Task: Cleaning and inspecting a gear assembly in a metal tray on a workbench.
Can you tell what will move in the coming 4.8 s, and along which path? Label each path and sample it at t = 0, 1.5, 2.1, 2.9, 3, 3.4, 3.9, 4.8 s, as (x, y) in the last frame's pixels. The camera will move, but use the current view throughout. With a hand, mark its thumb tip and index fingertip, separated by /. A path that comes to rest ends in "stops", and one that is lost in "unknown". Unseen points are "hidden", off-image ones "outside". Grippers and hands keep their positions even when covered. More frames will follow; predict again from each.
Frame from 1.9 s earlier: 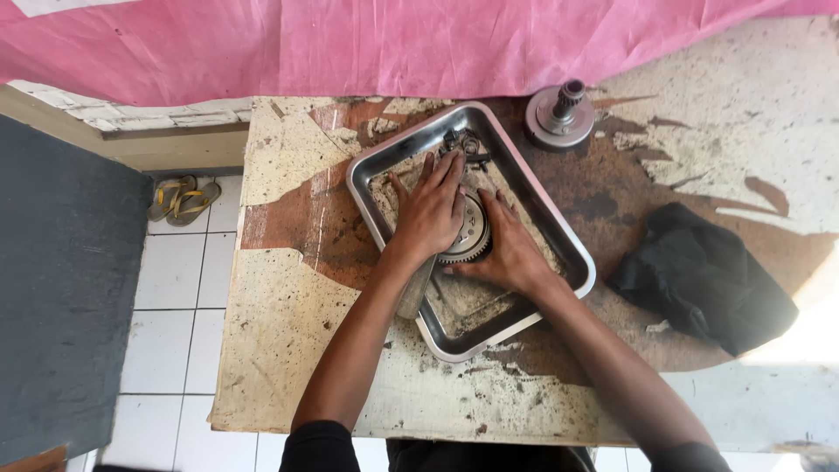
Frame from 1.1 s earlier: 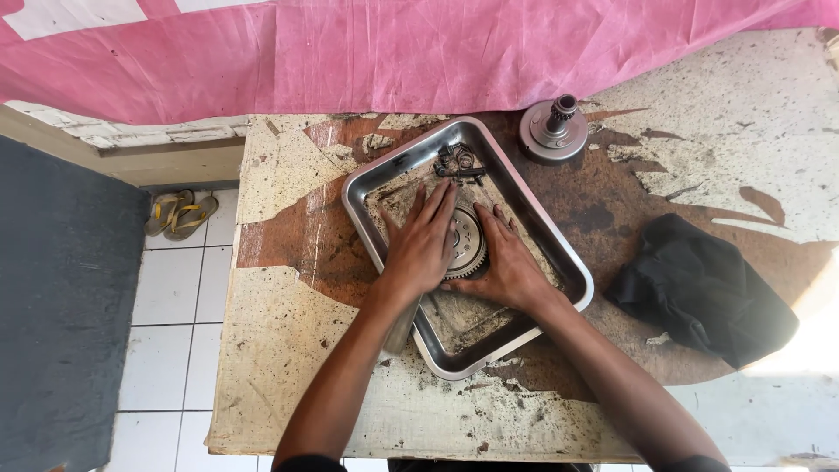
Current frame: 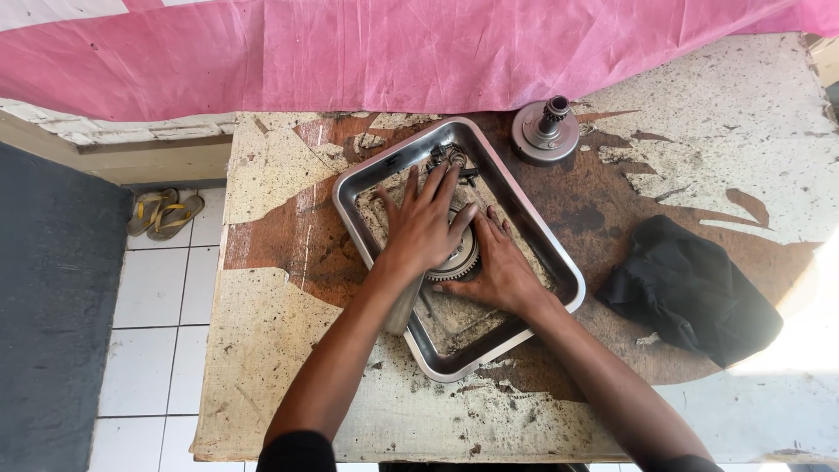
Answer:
flat metal file: (418, 256) (418, 280) (424, 265) (397, 310) (395, 327) (432, 250) (421, 277) (419, 280)
left hand: (470, 207)/(455, 170) (492, 242)/(450, 188) (508, 256)/(465, 181) (484, 293)/(436, 218) (474, 312)/(426, 234) (508, 220)/(461, 167) (493, 240)/(449, 188) (492, 242)/(446, 190)

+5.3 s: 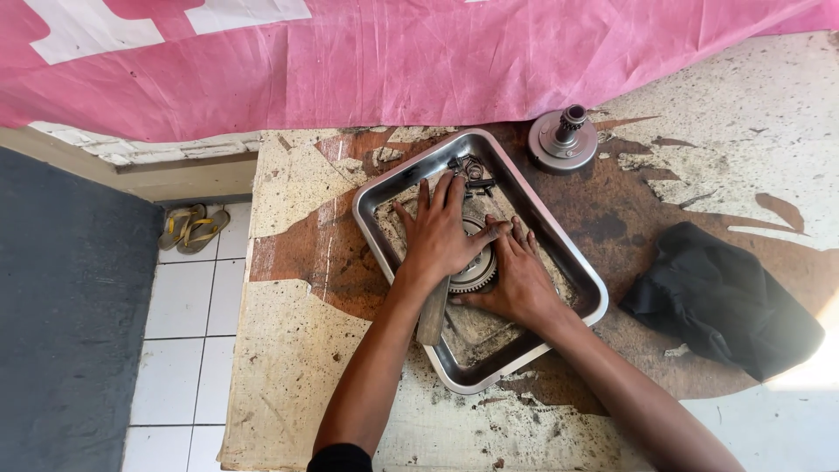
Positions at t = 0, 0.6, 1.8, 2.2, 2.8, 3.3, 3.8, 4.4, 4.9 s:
flat metal file: (440, 265) (430, 283) (427, 284) (417, 336) (423, 298) (432, 271) (410, 294) (430, 273) (427, 311)
left hand: (507, 224)/(461, 178) (501, 246)/(458, 196) (508, 270)/(463, 203) (494, 319)/(439, 243) (453, 234)/(457, 204) (457, 211)/(460, 179) (434, 228)/(441, 198) (454, 209)/(453, 179) (452, 246)/(451, 212)

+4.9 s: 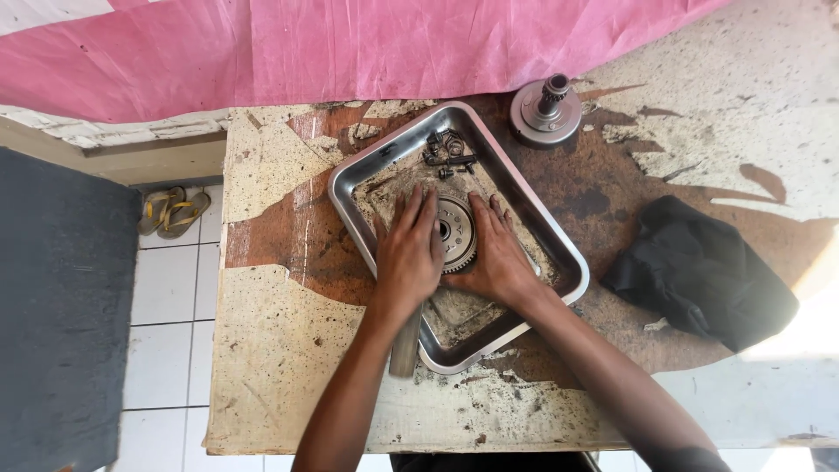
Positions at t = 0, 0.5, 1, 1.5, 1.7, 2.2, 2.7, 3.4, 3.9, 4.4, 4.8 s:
flat metal file: (413, 291) (388, 262) (395, 294) (421, 255) (419, 262) (418, 268) (413, 271) (419, 273) (415, 272) (417, 283) (410, 312)
left hand: (437, 224)/(436, 189) (379, 192)/(371, 161) (407, 223)/(396, 187) (468, 201)/(466, 165) (474, 209)/(461, 176) (493, 253)/(456, 177) (491, 260)/(447, 180) (497, 262)/(454, 177) (497, 263)/(449, 175) (497, 272)/(450, 185) (486, 296)/(443, 210)
right hand: (438, 285)/(471, 193) (444, 288)/(458, 184) (424, 282)/(474, 190) (446, 290)/(468, 204) (444, 286)/(468, 198) (444, 297)/(464, 204) (463, 299)/(468, 202) (477, 268)/(481, 187) (470, 282)/(470, 201) (460, 287)/(465, 197) (459, 291)/(465, 197)

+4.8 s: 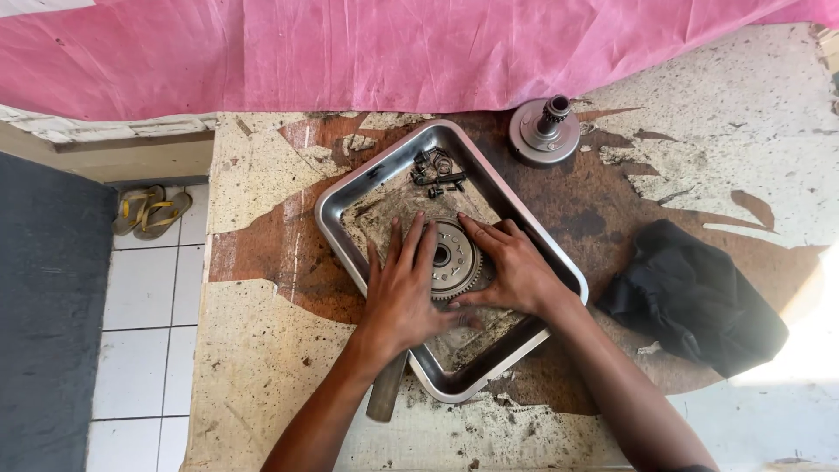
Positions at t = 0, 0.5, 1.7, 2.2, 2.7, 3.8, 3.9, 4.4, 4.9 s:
flat metal file: (399, 333) (400, 326) (403, 308) (417, 286) (413, 270) (384, 329) (395, 311) (395, 313) (386, 317)
left hand: (477, 318)/(435, 227) (490, 309)/(434, 216) (480, 299)/(440, 204) (491, 284)/(456, 191) (493, 267)/(451, 177) (465, 330)/(428, 233) (483, 312)/(442, 219) (480, 311)/(439, 218) (470, 309)/(425, 219)
right hand: (450, 310)/(457, 214) (459, 301)/(469, 215) (464, 302)/(462, 217) (459, 307)/(463, 225) (460, 300)/(462, 220) (457, 304)/(459, 220) (457, 305)/(458, 220) (457, 311)/(450, 232) (450, 312)/(448, 225)

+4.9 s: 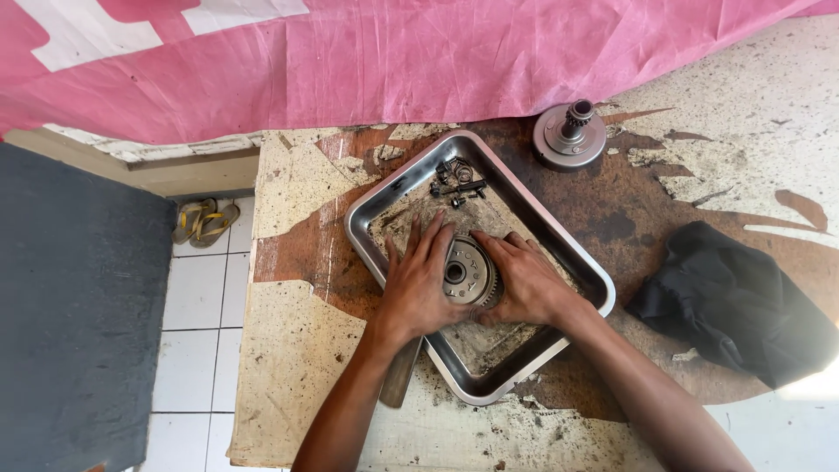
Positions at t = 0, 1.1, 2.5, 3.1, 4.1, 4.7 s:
flat metal file: (414, 323) (440, 281) (415, 310) (412, 310) (429, 305) (436, 300)
round toothed clutch gear: (460, 274) (477, 265) (462, 259) (460, 266) (470, 267) (475, 267)
left hand: (497, 317)/(452, 228) (511, 268)/(477, 191) (429, 239)/(421, 198) (436, 244)/(423, 201) (508, 267)/(462, 202) (517, 276)/(471, 205)

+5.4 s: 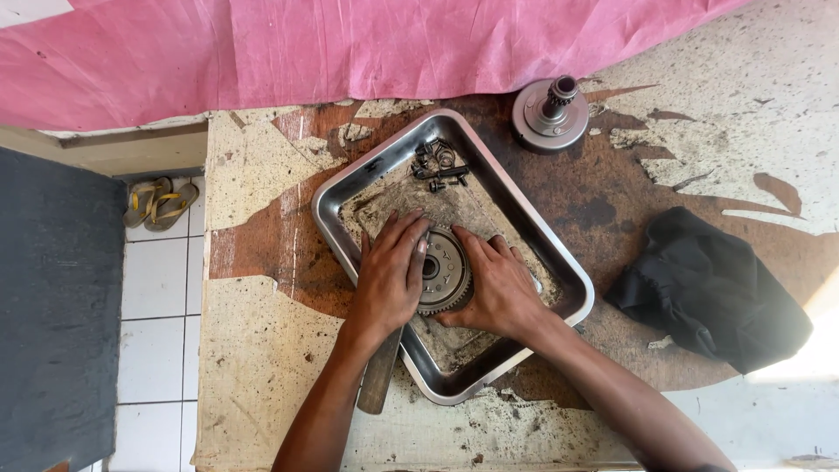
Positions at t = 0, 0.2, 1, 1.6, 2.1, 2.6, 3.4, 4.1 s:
flat metal file: (392, 325) (398, 323) (431, 257) (412, 280) (397, 316) stops
round toothed clutch gear: (438, 270) (444, 266) (455, 254) (452, 255) stops
left hand: (421, 243)/(431, 221) (429, 244)/(439, 216) (459, 184)/(469, 166) (445, 205)/(457, 182) (428, 243)/(439, 216) (429, 240)/(443, 220) stops
right hand: (440, 319)/(456, 226) (443, 308)/(466, 226) (451, 307)/(464, 210) (445, 308)/(461, 210) stops

